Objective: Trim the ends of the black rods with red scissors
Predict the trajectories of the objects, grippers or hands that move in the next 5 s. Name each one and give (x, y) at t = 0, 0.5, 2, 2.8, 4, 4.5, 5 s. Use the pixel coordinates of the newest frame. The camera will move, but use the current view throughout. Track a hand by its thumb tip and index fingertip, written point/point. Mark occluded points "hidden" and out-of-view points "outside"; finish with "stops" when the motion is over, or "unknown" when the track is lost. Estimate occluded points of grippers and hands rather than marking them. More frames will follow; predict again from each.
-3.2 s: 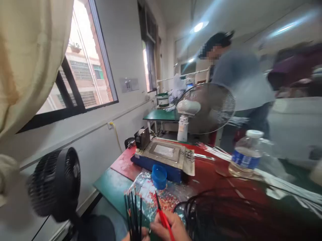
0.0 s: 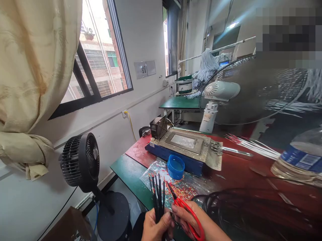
left hand: (168, 212)/(172, 225) (170, 219)/(175, 225) (167, 215)/(171, 221) (166, 210)/(169, 215) (166, 211)/(168, 212) (165, 211)/(167, 208) (167, 213)/(170, 207)
right hand: (171, 203)/(177, 222) (174, 209)/(179, 234) (172, 204)/(177, 228) (172, 200)/(178, 226) (168, 203)/(175, 222) (168, 203)/(176, 224) (171, 202)/(174, 224)

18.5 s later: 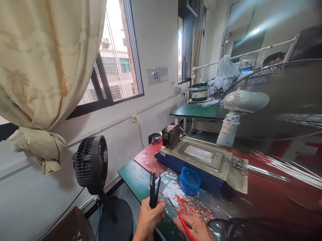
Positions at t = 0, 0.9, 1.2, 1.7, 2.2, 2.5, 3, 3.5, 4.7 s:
bundle of black rods: (153, 191) (161, 208) (163, 209) (161, 209) (158, 208) stops
left hand: (165, 200)/(164, 204) (172, 223)/(173, 231) (173, 226)/(176, 233) (172, 223)/(175, 233) (169, 221)/(171, 226) (171, 225)/(172, 227) (173, 228)/(172, 229) (170, 224)/(170, 225) (170, 226)/(173, 231)
right hand: (171, 215)/(184, 232) (175, 214)/(179, 234) (177, 217)/outside (177, 215)/(180, 238) (174, 213)/(178, 238) (174, 214)/(179, 239) (175, 216)/outside (175, 214)/(181, 237) (174, 214)/(179, 236)

